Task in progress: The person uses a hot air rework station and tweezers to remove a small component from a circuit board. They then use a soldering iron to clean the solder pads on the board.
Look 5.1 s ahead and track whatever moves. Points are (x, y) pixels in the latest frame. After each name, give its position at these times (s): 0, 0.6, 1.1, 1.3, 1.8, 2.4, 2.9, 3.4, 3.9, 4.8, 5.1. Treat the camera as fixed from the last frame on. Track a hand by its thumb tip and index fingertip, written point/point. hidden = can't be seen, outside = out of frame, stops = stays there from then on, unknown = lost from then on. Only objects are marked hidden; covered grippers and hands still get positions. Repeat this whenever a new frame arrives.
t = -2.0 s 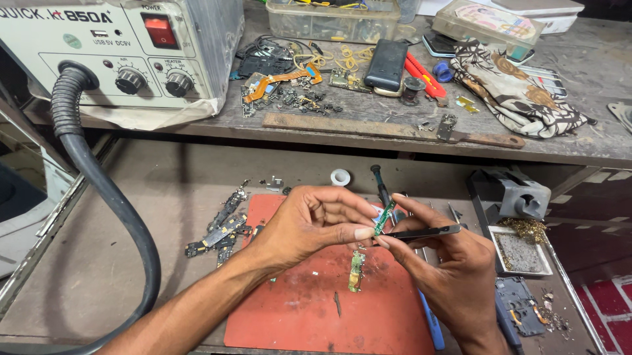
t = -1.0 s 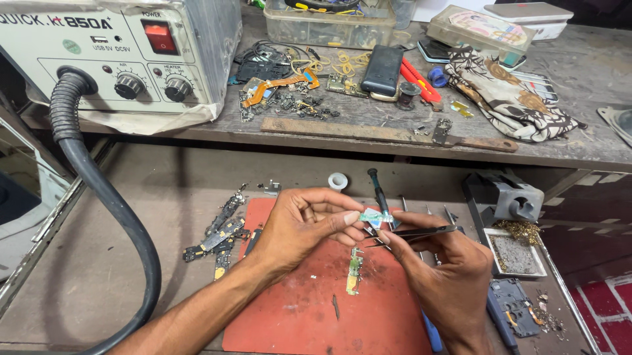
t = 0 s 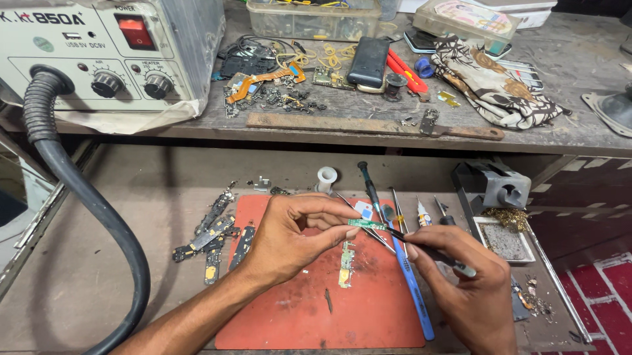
small green circuit board: (366, 225) (367, 224) (370, 225) (367, 221) (365, 217) (360, 213) (358, 212) (352, 206) (350, 203) stops
long metal tweezers: (434, 254) (379, 280) stops
blue and black soldering iron: (447, 220) (447, 220) (473, 257) (481, 256) (542, 242) (559, 252) (533, 258) (477, 275) (452, 274) (447, 270) (445, 271)
left hand: (351, 230)/(358, 218) (350, 231)/(358, 216) (354, 234)/(360, 218) (351, 229)/(357, 215) (348, 226)/(353, 211) (346, 222)/(352, 206) (345, 224)/(349, 206) (339, 218)/(343, 200) (338, 219)/(339, 202) (335, 218)/(336, 201) (332, 215)/(335, 200)
right hand: (411, 252)/(412, 237) (419, 274)/(412, 249) (460, 257)/(481, 251) (470, 259)/(485, 251) (525, 239)/(529, 229) (545, 255)/(577, 273) (535, 252)/(511, 251) (451, 260)/(457, 258) (421, 257)/(435, 251) (418, 255)/(435, 250) (413, 254)/(429, 249)

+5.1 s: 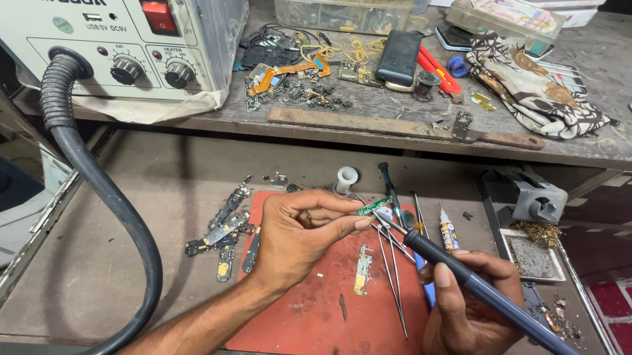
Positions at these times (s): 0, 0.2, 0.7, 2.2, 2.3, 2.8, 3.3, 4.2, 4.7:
small green circuit board: (374, 206) (373, 205) (374, 205) (382, 207) (375, 203) (348, 186) (336, 192) stops
blue and black soldering iron: (480, 289) (479, 288) (479, 290) (503, 275) (502, 274) (433, 300) (368, 301) (353, 307) (346, 316)
left hand: (357, 220)/(360, 204) (355, 218)/(359, 203) (357, 222)/(359, 205) (357, 223)/(363, 210) (353, 217)/(357, 205) (337, 199)/(333, 195) (328, 203)/(323, 200) stops
right hand: (441, 267)/(459, 262) (442, 267)/(460, 263) (441, 267)/(460, 263) (488, 251)/(472, 266) (481, 252)/(474, 261) (388, 280)/(407, 264) (347, 272)/(364, 265) (343, 292)/(353, 289) (348, 301)/(351, 306)

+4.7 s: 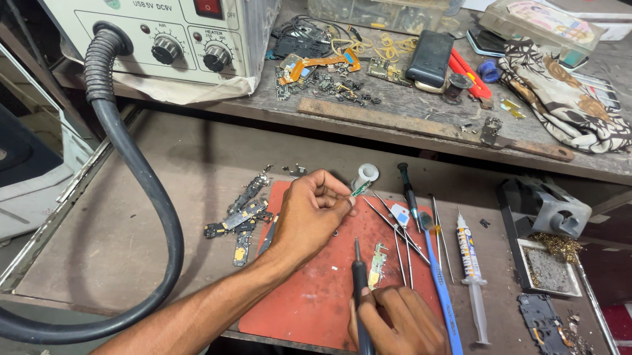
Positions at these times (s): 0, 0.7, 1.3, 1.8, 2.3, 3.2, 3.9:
small green circuit board: (360, 189) (362, 188) (373, 185) (361, 187) (362, 187) (379, 192) (364, 192)
blue and black soldering iron: (362, 311) (470, 300) (485, 286) (396, 303) (409, 287) (503, 280) (474, 280)
right hand: (365, 297)/(368, 301) (469, 267)/(451, 289) (474, 260)/(459, 262) (379, 285)/(389, 269) (387, 273)/(397, 258) (507, 261)/(473, 252) (426, 258)/(425, 257)

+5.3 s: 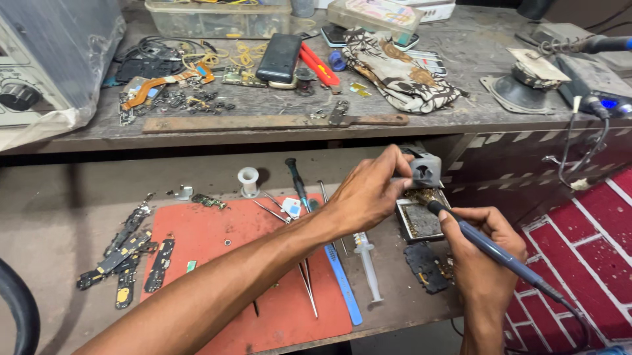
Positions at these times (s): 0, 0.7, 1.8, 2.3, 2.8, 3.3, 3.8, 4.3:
small green circuit board: hidden hidden (412, 172) (411, 174) (367, 185) (329, 195) (309, 197) (304, 194)
blue and black soldering iron: (486, 246) (472, 239) (469, 241) (505, 253) (495, 249) (441, 258) (394, 269) (381, 267)
left hand: (405, 182)/(400, 170) (399, 176)/(395, 164) (398, 177)/(395, 166) (399, 176)/(397, 167) (349, 182)/(349, 178) (309, 201)/(313, 192) (290, 209)/(293, 193) (287, 207)/(291, 195)
right hand: (444, 212)/(453, 211) (437, 211)/(442, 208) (432, 209)/(438, 208) (458, 212)/(465, 213) (474, 219)/(469, 221) (411, 235)/(417, 221) (361, 249)/(373, 232) (350, 248)/(359, 230)

